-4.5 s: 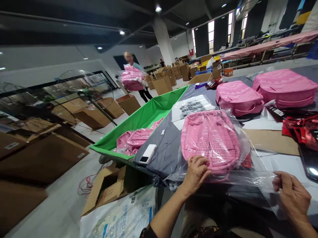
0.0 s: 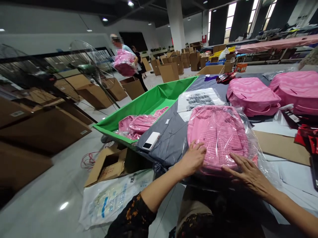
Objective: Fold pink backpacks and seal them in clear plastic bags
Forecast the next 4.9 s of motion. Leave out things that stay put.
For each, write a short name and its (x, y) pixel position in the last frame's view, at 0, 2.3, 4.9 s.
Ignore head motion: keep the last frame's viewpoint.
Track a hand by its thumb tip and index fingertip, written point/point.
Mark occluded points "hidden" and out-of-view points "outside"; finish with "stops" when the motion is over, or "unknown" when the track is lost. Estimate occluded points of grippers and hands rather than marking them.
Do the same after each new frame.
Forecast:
left hand: (207, 165)/(205, 159) (199, 157)/(195, 158) (200, 145)/(201, 134)

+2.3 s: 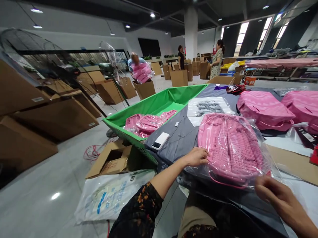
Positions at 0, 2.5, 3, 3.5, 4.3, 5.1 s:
pink backpack in clear plastic bag: (230, 146) (236, 149) (196, 88) (171, 109) stops
pink backpack: (264, 110) (264, 110) (264, 110) (264, 110) (263, 110) (255, 136)
left hand: (208, 163)/(205, 163) (213, 151)/(212, 140) (161, 135)/(164, 126) (213, 158)/(215, 156) (212, 155)/(218, 147) unknown

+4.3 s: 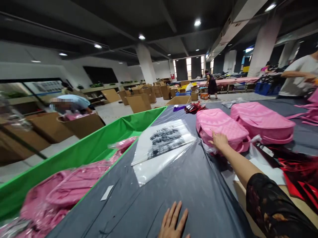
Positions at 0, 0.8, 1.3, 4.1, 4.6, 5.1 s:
pink backpack: (222, 130) (230, 214) hidden hidden outside (195, 237)

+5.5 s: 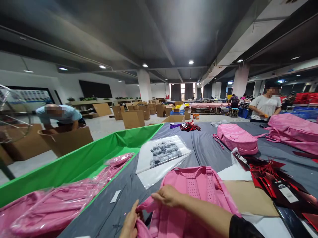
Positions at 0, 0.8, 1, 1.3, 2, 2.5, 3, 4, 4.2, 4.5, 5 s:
pink backpack: (189, 201) (202, 232) (204, 221) (196, 208) (194, 201) (189, 196) (199, 198) (201, 229) outside (197, 215) (200, 227)
left hand: (139, 196)/(137, 208) (182, 166)/(179, 170) (184, 175)/(182, 172) (194, 181)/(197, 181) (213, 184)/(217, 185) (212, 185)/(210, 189) (222, 178)/(229, 170) unknown

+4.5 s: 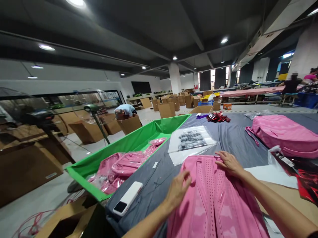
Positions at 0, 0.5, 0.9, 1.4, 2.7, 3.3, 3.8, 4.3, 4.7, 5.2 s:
pink backpack: (216, 200) (218, 210) (220, 225) (220, 210) (218, 207) (214, 204) (215, 211) (214, 207) (218, 212) (214, 206)
left hand: (193, 179)/(193, 178) (201, 167)/(198, 158) (200, 186)/(200, 176) (226, 189)/(215, 170) (226, 198)/(220, 176) (226, 201)/(219, 176) (225, 202)/(217, 176) (221, 194)/(214, 173) (219, 192)/(214, 173) (214, 181)/(202, 165)
right hand: (216, 161)/(216, 155) (220, 166)/(216, 159) (224, 185)/(219, 175) (219, 172)/(219, 165) (230, 175)/(226, 169) (194, 168)/(192, 163) (193, 167)/(189, 165) (196, 168)/(192, 166) (196, 168)/(193, 165) (195, 166)/(191, 159)

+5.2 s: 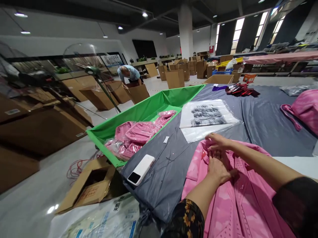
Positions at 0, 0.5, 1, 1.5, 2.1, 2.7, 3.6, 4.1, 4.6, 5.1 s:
pink backpack: (234, 192) (237, 193) (240, 195) (236, 190) (241, 183) (240, 216) (232, 183) (215, 168) (214, 166) (233, 185)
clear plastic bag with black print: (207, 114) (207, 114) (207, 114) (207, 114) (207, 114) (207, 114) (207, 114) (208, 115) (211, 120) (218, 129)
left hand: (238, 168)/(222, 147) (228, 169)/(217, 148) (227, 147)/(216, 136) outside/(238, 226) (237, 200)/(241, 187) outside/(236, 204) (242, 186)/(230, 159) (225, 166)/(223, 153) (238, 181)/(231, 157) (240, 182)/(233, 161)
right hand: (212, 146)/(207, 138) (249, 153)/(247, 149) (247, 174)/(239, 159) (233, 182)/(225, 174) outside outside (227, 139)/(227, 140) (196, 134)/(201, 134) unknown

